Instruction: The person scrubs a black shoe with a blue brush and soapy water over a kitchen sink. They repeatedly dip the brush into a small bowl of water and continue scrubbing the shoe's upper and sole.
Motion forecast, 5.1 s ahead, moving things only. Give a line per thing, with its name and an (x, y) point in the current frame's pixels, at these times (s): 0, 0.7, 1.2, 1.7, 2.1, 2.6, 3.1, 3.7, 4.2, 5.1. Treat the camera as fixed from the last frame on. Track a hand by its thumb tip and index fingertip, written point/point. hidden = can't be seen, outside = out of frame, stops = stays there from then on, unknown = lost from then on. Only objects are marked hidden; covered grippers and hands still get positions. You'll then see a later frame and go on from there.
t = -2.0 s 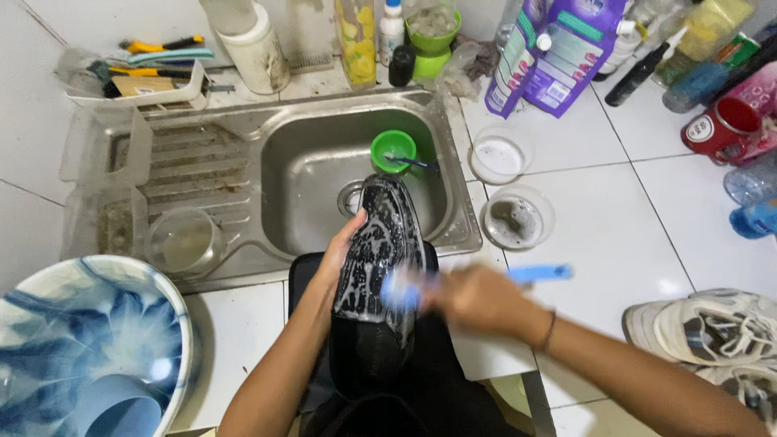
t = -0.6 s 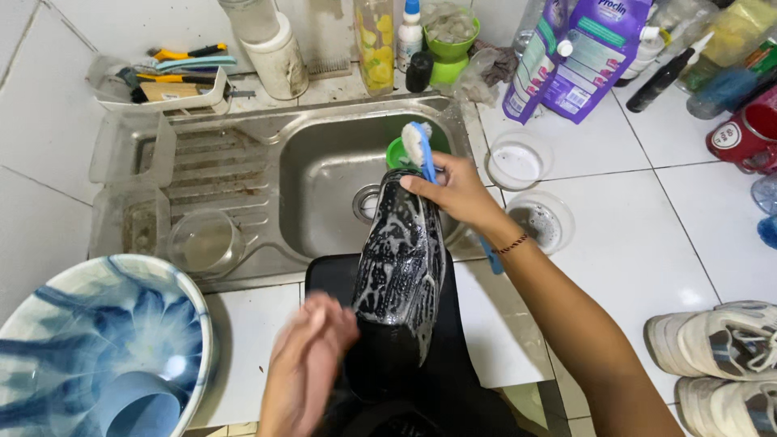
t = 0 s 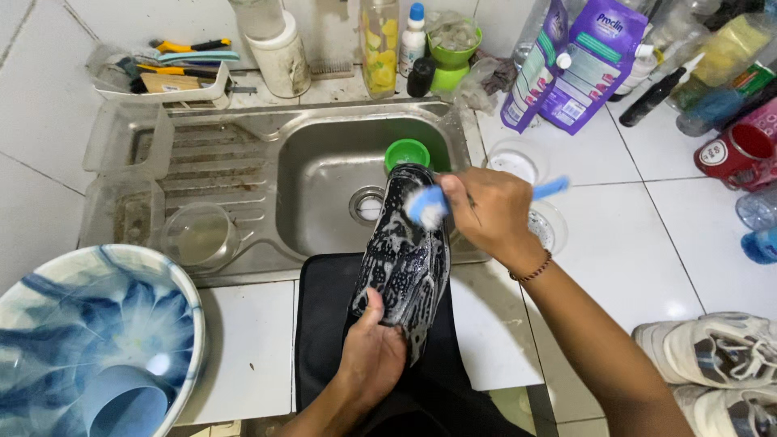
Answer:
black shoe: (401, 269) (393, 273) (386, 271) (394, 274) (394, 277) (390, 270) (388, 275) (380, 271) (368, 276) (372, 252)
blue scrub brush: (483, 198) (429, 245) (451, 216) (435, 228) (466, 205) (423, 263) (457, 210) (501, 217) (469, 233) (445, 238)
left hand: (372, 287)/(415, 278) (361, 291)/(411, 311) (357, 290)/(416, 295) (366, 291)/(421, 312) (363, 295)/(425, 304) (363, 295)/(416, 338) (361, 292)/(417, 308) (355, 296)/(368, 285) (365, 321)/(369, 311) (327, 240)/(365, 244)
right hand: (448, 179)/(450, 194) (386, 265)/(411, 280) (408, 223)/(425, 245) (392, 245)/(416, 262) (428, 220)/(442, 228) (382, 291)/(407, 297) (423, 230)/(440, 239) (471, 188)/(468, 215) (452, 224)/(443, 203) (420, 255)/(390, 230)

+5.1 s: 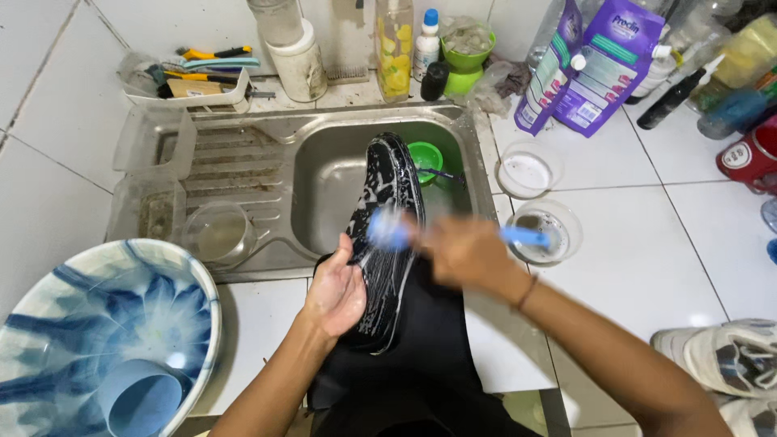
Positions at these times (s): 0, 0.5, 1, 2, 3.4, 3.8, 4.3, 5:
black shoe: (384, 249) (373, 245) (365, 250) (369, 239) (391, 243) (383, 236) (386, 245) (383, 245)
blue scrub brush: (456, 233) (430, 284) (449, 237) (435, 243) (476, 297) (438, 338) (455, 306) (456, 273)
left hand: (340, 236)/(377, 240) (332, 237)/(387, 249) (315, 225)/(372, 235) (316, 229)/(366, 227) (410, 269)/(412, 278) (373, 254)/(395, 256) (362, 245)/(401, 269) (345, 241)/(393, 270)
right hand: (432, 250)/(403, 225) (407, 297)/(368, 292) (427, 249)/(398, 233) (411, 237)/(412, 205) (459, 281)/(455, 288) (403, 330)/(395, 301) (426, 296)/(425, 266) (415, 287)/(413, 267)

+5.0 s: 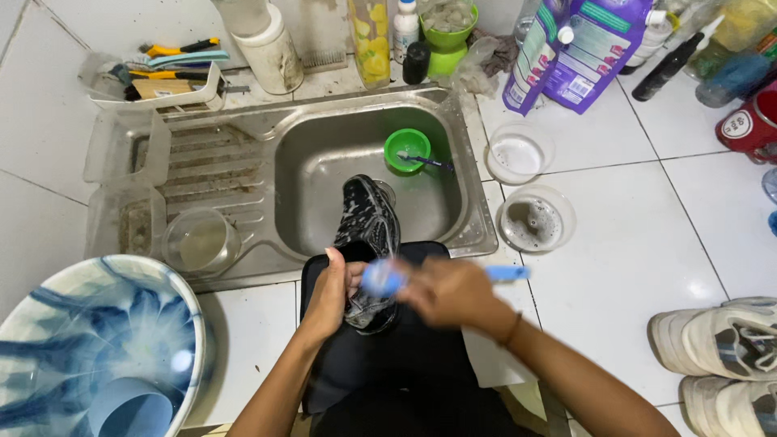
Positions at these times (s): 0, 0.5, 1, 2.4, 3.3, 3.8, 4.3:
black shoe: (369, 249) (367, 250) (365, 250) (351, 304) (343, 208) (308, 185) (299, 171)
blue scrub brush: (443, 277) (439, 224) (419, 241) (454, 208) (465, 166) (486, 221) (489, 226)
left hand: (328, 248)/(382, 272) (323, 254)/(375, 268) (333, 258)/(372, 275) (294, 201)/(368, 237) (288, 168)/(327, 163) (364, 186)/(351, 154) (401, 221)/(400, 181)
right hand: (401, 293)/(399, 272) (416, 220)/(426, 230) (392, 238)/(405, 250) (426, 204)/(447, 214) (447, 160)/(443, 145) (456, 212)/(421, 167) (453, 213)/(430, 171)

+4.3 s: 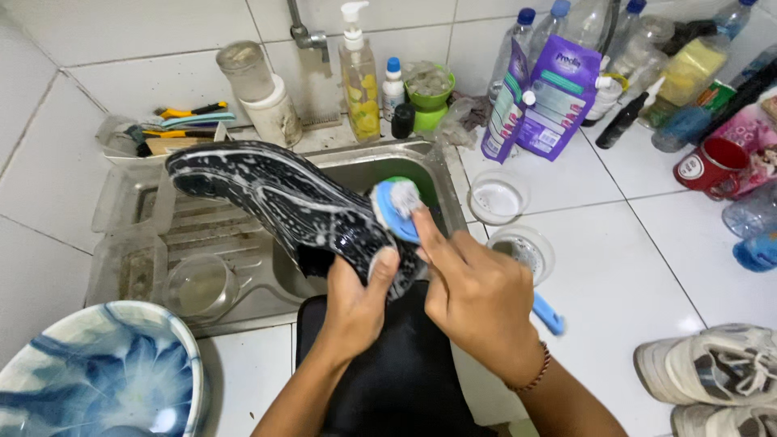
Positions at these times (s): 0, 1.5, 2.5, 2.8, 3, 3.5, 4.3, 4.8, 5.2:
black shoe: (301, 212) (347, 215) (352, 260) (362, 269) (347, 250) (360, 251) (394, 304) (404, 320) (414, 318)
blue scrub brush: (465, 255) (449, 250) (429, 313) (436, 261) (414, 334) (417, 318) (444, 223) (455, 240) (491, 263)
left hand: (390, 253)/(389, 220) (328, 195)/(361, 208) (309, 207)/(324, 200) (334, 230)/(361, 217) (302, 215)/(328, 203) (315, 212)/(317, 246) (352, 214)/(331, 249) (370, 241)/(392, 294) (378, 243)/(417, 282)
right hand: (435, 245)/(413, 210) (421, 245)/(405, 224) (416, 307)/(403, 284) (402, 248)/(395, 209) (403, 334)/(382, 302) (397, 314)/(378, 288) (428, 234)/(404, 196) (419, 234)/(410, 191) (458, 278)/(437, 258)

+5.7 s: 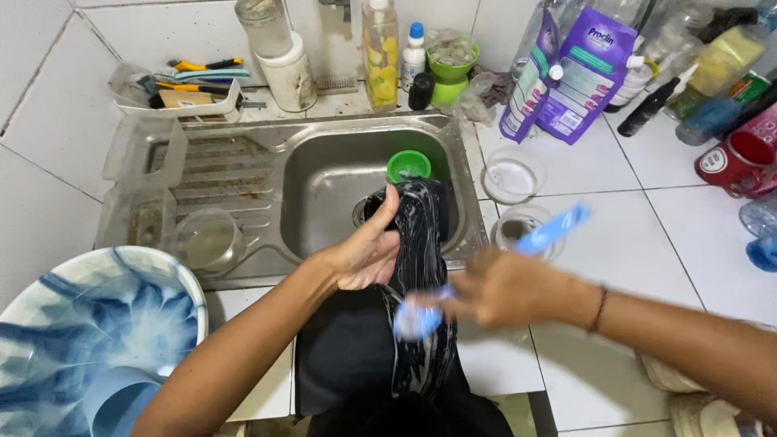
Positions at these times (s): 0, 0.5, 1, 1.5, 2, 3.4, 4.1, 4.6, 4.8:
black shoe: (420, 282) (415, 279) (408, 282) (407, 285) (376, 263) (389, 272) (395, 261) (385, 272) (392, 266)
blue scrub brush: (489, 272) (485, 278) (508, 211) (487, 209) (577, 186) (505, 209) (425, 287) (465, 276) (438, 308)
left hand: (382, 207)/(420, 255) (409, 230)/(416, 242) (410, 230)/(424, 246) (405, 225)/(418, 244) (352, 198)/(368, 214) (299, 262)/(338, 272) (333, 236)/(368, 257) (329, 240)/(396, 241) (333, 244)/(383, 249)
right hand: (456, 316)/(437, 301) (467, 317)/(433, 299) (451, 217)/(481, 230) (431, 235)/(463, 244) (529, 161)/(549, 179) (501, 213)/(496, 207) (390, 287)/(396, 291) (435, 260)/(431, 242) (424, 318)/(407, 310)

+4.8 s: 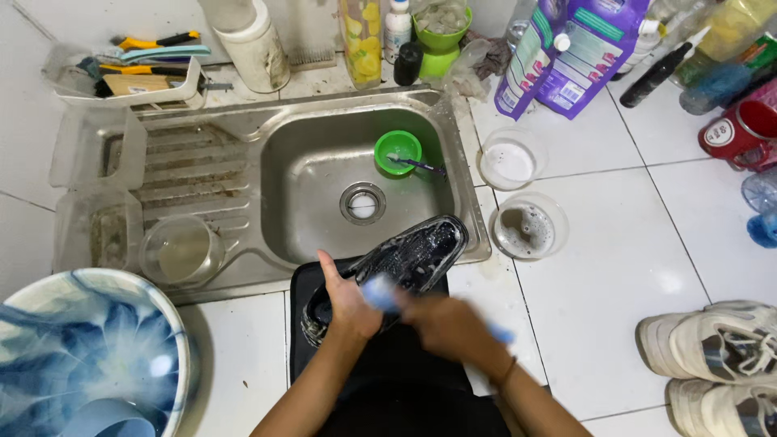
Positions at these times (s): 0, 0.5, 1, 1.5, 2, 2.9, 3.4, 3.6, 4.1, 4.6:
blue scrub brush: (437, 313) (455, 315) (479, 267) (482, 264) (442, 271) (462, 253) (421, 300) (455, 298) (464, 307) (466, 316)
left hand: (320, 252)/(375, 255) (316, 249)/(385, 241) (319, 247)/(386, 244) (325, 247)/(389, 245) (326, 250)/(387, 243) (322, 248)/(391, 243) (317, 253)/(370, 267) (319, 252)/(388, 244) stops
right hand: (423, 325)/(404, 318) (432, 313)/(429, 315) (446, 243)/(452, 222) (450, 256)/(446, 248) (406, 270)/(396, 265) (431, 256)/(434, 253) (384, 296)/(381, 271) (434, 277)/(438, 248) (437, 293)/(434, 277) (438, 316)/(428, 291)

